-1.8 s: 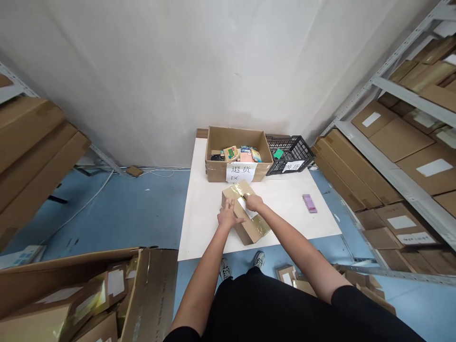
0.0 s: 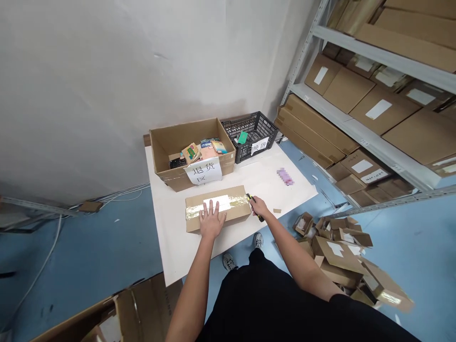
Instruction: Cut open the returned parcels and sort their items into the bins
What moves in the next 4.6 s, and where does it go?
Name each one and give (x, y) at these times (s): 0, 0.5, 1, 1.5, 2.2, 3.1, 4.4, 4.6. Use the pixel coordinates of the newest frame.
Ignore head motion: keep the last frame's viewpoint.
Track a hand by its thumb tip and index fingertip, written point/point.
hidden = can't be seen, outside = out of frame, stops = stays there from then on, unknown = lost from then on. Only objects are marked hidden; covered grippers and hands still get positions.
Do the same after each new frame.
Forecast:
long taped cardboard parcel: (217, 208) (217, 209) (217, 208) (216, 208) (217, 207) (237, 206) (218, 208) (218, 208)
yellow and black utility knife: (255, 206) (254, 208) (255, 208) (257, 205) (265, 213) (259, 186) (258, 204) (257, 204)
left hand: (225, 213)/(217, 202) (224, 213)/(218, 201) (224, 214)/(218, 201) (224, 213)/(217, 201) (224, 213)/(217, 202) (227, 203)/(230, 197) (228, 202)/(223, 192) unknown
right hand: (249, 200)/(250, 203) (249, 200)/(250, 203) (249, 200)/(251, 203) (248, 199)/(252, 201) (255, 207)/(259, 210) (251, 185)/(255, 186) (251, 196)/(253, 202) (249, 196)/(251, 201)

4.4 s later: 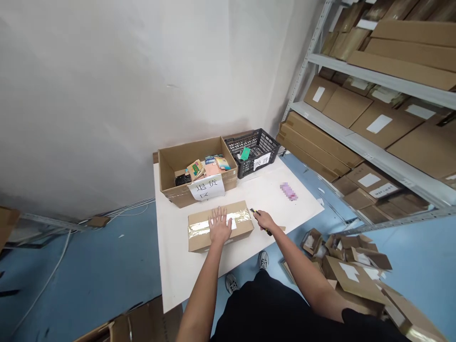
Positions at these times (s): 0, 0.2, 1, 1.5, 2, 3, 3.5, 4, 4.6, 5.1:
long taped cardboard parcel: (220, 225) (220, 225) (220, 225) (219, 225) (235, 218) (240, 218) (240, 221) (237, 218) (225, 226) (225, 227)
yellow and black utility knife: (261, 221) (260, 221) (261, 225) (277, 232) (281, 217) stops
right hand: (253, 213)/(255, 219) (252, 213)/(253, 218) (250, 223)/(253, 222) (268, 222)/(272, 224) unknown

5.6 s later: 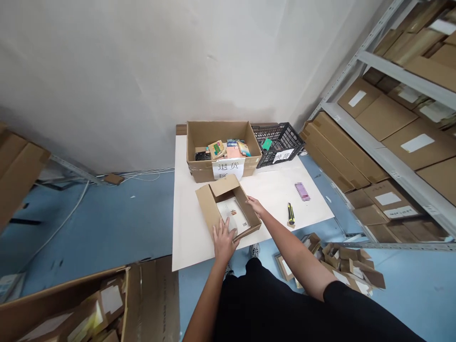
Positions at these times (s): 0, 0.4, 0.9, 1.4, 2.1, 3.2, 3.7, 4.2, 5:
long taped cardboard parcel: (229, 209) (231, 206) (214, 216) (217, 216) (204, 211) (191, 212) stops
white foam wrapping sheet: (232, 215) (232, 215) (217, 226) (216, 215) (214, 190) (235, 207) (225, 207) (236, 208) (236, 208)
white illustrated book: (234, 214) (234, 214) (220, 228) (221, 212) (222, 186) (249, 204) (242, 210) (241, 213) (253, 191)
left hand: (238, 239)/(237, 231) (232, 237)/(235, 237) (214, 249)/(218, 248) (215, 245)/(218, 243) (197, 237)/(196, 238) (244, 214)/(240, 205) (234, 218)/(225, 209) (253, 226)/(245, 214) (255, 196)/(251, 192)
right hand: (246, 201)/(243, 196) (232, 211)/(229, 203) (204, 223)/(202, 210) unknown

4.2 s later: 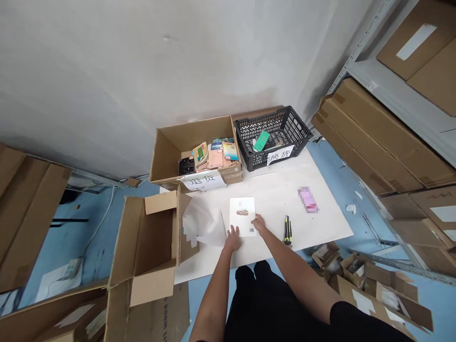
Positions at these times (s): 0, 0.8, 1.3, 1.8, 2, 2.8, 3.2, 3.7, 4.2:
white illustrated book: (242, 217) (241, 203) (248, 194) (260, 176) (251, 162) (255, 173) (232, 159) (222, 161) (216, 153)
left hand: (240, 245)/(236, 227) (232, 219)/(233, 210) (220, 220)/(219, 194) (260, 212)/(254, 184) (268, 204)/(257, 174) (248, 203)/(235, 179) (259, 196)/(245, 172) (192, 186)/(192, 165) (189, 161)/(183, 149)
right hand: (250, 222)/(251, 215) (247, 218)/(249, 205) (265, 221)/(266, 192) (273, 208)/(270, 177) (267, 204)/(258, 177) (294, 193)/(284, 170) (253, 205)/(243, 184) (235, 179)/(238, 155) (230, 156)/(234, 145)

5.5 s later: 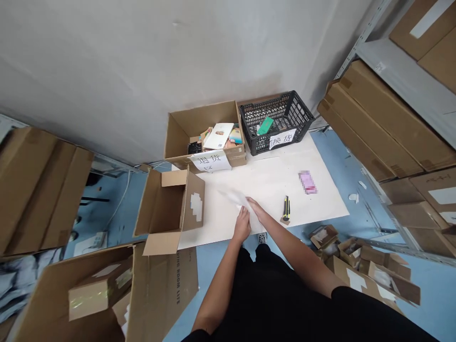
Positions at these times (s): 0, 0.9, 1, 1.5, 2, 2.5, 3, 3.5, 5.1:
long taped cardboard parcel: (171, 209) (187, 201) (189, 200) (212, 199) (307, 207) (399, 287) (388, 297) stops
white foam wrapping sheet: (239, 202) (157, 219) (162, 223) (193, 228) (349, 309) outside hidden hidden hidden
left hand: (248, 220)/(253, 209) (175, 241)/(171, 234) (174, 239)/(172, 236) (196, 244)/(198, 242) (306, 291)/(306, 288) outside (376, 324)/(391, 322) (225, 287)/(229, 275) (100, 333)/(84, 336)
right hand: (245, 202)/(245, 200) (164, 216)/(165, 203) (173, 226)/(172, 210) (216, 241)/(214, 224) (329, 306)/(326, 298) outside outside (261, 285)/(261, 270) (89, 309)/(70, 311)

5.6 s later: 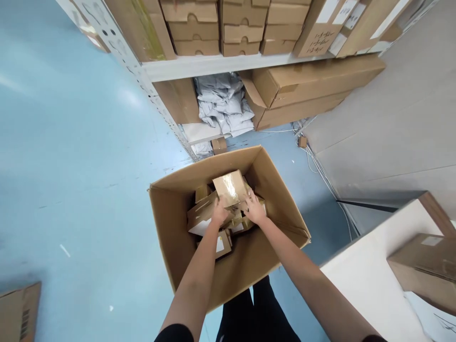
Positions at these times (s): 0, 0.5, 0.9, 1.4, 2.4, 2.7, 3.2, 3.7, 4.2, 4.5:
small square taped cardboard parcel: (231, 189) (234, 186) (237, 188) (325, 211) outside outside outside outside outside outside
left hand: (229, 212)/(223, 196) (237, 203)/(230, 188) (236, 208)/(232, 191) (298, 236)/(309, 212) outside outside outside outside outside outside
right hand: (246, 210)/(243, 196) (246, 200)/(244, 183) (247, 208)/(247, 188) (319, 244)/(337, 217) outside outside outside outside outside outside

